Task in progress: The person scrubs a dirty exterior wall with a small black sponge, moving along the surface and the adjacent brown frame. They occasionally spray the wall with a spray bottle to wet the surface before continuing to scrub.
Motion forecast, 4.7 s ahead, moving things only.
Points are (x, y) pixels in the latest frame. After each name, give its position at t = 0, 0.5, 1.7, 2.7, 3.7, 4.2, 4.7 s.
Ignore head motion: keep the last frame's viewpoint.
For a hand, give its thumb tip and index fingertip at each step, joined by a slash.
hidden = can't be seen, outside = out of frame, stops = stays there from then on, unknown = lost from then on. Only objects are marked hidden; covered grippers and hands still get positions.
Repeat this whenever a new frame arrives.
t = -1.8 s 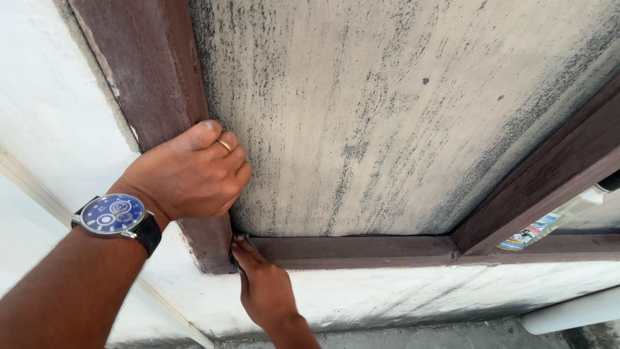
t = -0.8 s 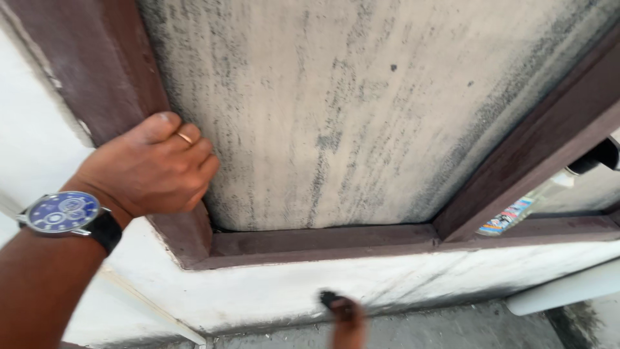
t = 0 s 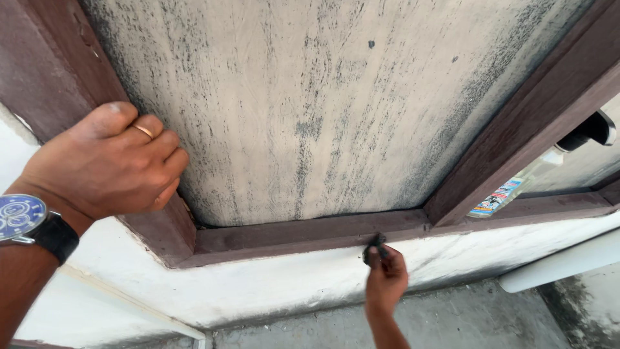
small black sponge: (375, 250) (377, 249) (344, 252) (237, 269) (236, 276) (195, 267) (207, 282)
left hand: (171, 168)/(137, 168) (172, 163)/(144, 164) (177, 161)/(149, 163) (176, 161)/(150, 160) (179, 162)/(147, 171) stops
right hand: (383, 252)/(388, 250) (374, 245)/(381, 243) (340, 248)/(346, 245) (235, 264)/(243, 260) (229, 275)/(239, 270) (195, 267)/(206, 263) (208, 280)/(215, 274)

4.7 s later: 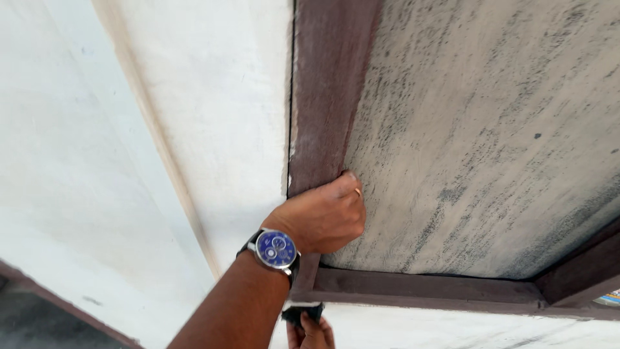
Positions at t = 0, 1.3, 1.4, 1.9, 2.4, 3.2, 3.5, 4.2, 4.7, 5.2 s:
small black sponge: (302, 313) (289, 303) (301, 312) (378, 271) (408, 112) hidden hidden hidden hidden hidden
left hand: (349, 216)/(324, 216) (348, 216)/(322, 217) (350, 217)/(322, 217) (340, 198)/(328, 187) (318, 119)/(322, 102) unknown
right hand: (304, 312)/(308, 307) (301, 316)/(292, 303) (305, 316)/(299, 304) (362, 251)/(369, 243) (413, 107)/(425, 94) unknown

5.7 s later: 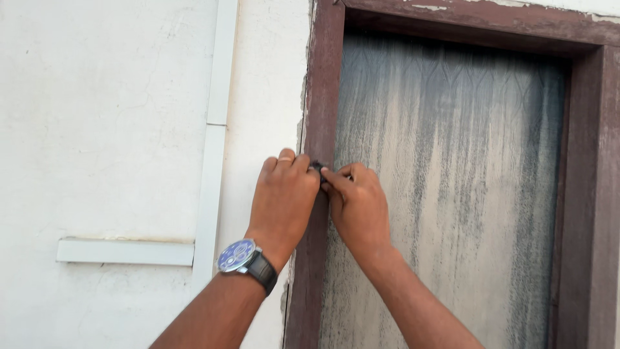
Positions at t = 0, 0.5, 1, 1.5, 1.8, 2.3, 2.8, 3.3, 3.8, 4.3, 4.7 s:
small black sponge: (319, 172) (322, 164) (317, 206) (312, 229) (311, 213) (311, 244) (309, 239) (313, 225) (308, 276) (309, 303) (308, 282)
left hand: (304, 184)/(307, 186) (301, 166)/(307, 171) (297, 214)/(304, 213) (295, 239)/(299, 238) (297, 224)/(301, 222) (296, 256)/(301, 249) (294, 253)/(298, 251) (296, 238)/(300, 240) (296, 291)/(299, 287) (293, 322)/(299, 311) (292, 301)/(299, 295)
right hand: (328, 184)/(325, 171) (332, 174)/(327, 164) (326, 214)/(323, 205) (325, 240)/(318, 226) (325, 222)/(317, 211) (322, 255)/(317, 241) (321, 252)/(318, 239) (325, 237)/(320, 226) (320, 286)/(315, 273) (319, 314)/(318, 303) (321, 294)/(317, 283)

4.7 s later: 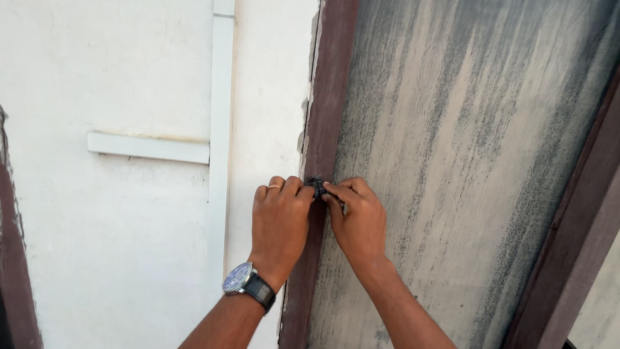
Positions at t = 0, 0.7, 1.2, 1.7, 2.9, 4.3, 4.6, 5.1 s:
small black sponge: (317, 188) (315, 197) (308, 255) (308, 256) (308, 277) (298, 318) (299, 295) (293, 332)
left hand: (301, 203)/(307, 198) (299, 216)/(307, 209) (293, 266)/(303, 255) (294, 270)/(301, 260) (291, 290)/(299, 283) (287, 332)/(292, 322) (289, 312)/(294, 302) outside/(289, 333)
right hand: (328, 200)/(325, 190) (326, 211)/(324, 199) (318, 262)/(316, 251) (317, 267)/(314, 257) (316, 290)/(315, 276) (304, 325)/(306, 311) (307, 306)/(307, 295) (301, 341)/(302, 326)

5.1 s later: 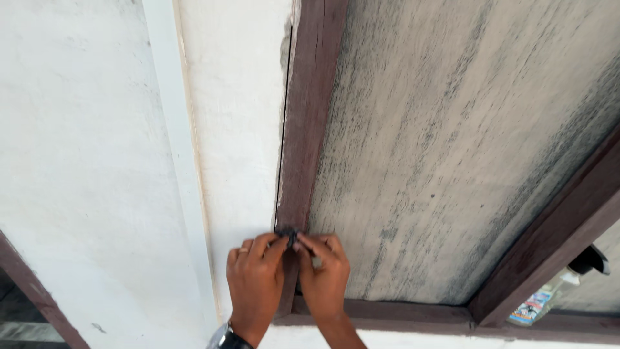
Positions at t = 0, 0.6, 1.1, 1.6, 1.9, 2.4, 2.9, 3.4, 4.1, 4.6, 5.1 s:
small black sponge: (289, 237) (287, 251) (291, 241) (288, 259) (287, 253) (286, 267) (280, 287) (285, 276) (283, 286) (279, 315) (286, 322)
left hand: (278, 254)/(284, 238) (280, 270)/(284, 257) (284, 261)/(287, 246) (278, 280)/(283, 263) (279, 273)/(284, 260) (274, 287)/(281, 273) (272, 304)/(277, 291) (275, 295)/(280, 283) (274, 304)/(278, 291) (271, 327)/(274, 318) (276, 334)/(283, 329)
right hand: (298, 246)/(299, 230) (296, 261)/(295, 248) (303, 249)/(299, 237) (301, 270)/(295, 257) (302, 263)/(296, 251) (301, 275)/(293, 265) (293, 293)/(288, 287) (297, 285)/(293, 277) (297, 293)/(291, 287) (287, 317)/(285, 314) (299, 326)/(295, 325)

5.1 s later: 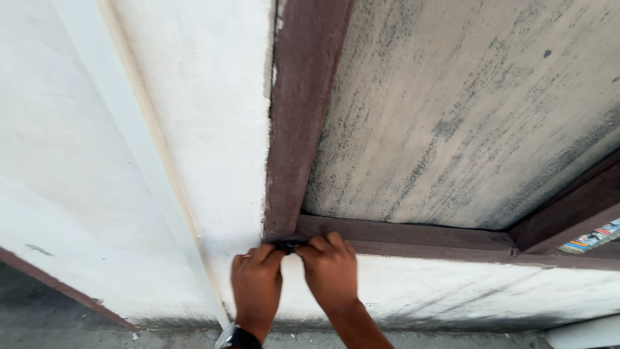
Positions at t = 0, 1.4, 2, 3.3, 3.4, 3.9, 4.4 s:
small black sponge: (288, 245) (307, 237) (305, 237) (306, 189) (305, 201) (322, 139) (329, 107)
left hand: (275, 260)/(284, 254) (324, 25)/outside (322, 36)/outside (319, 42)/outside (318, 42)/outside (317, 42)/outside (314, 43)/outside
right hand: (305, 251)/(299, 249) (298, 236)/(306, 221) (303, 233)/(303, 217) (278, 222)/(317, 178) (279, 225)/(314, 179) (283, 173)/(326, 109) (321, 132)/(330, 93)

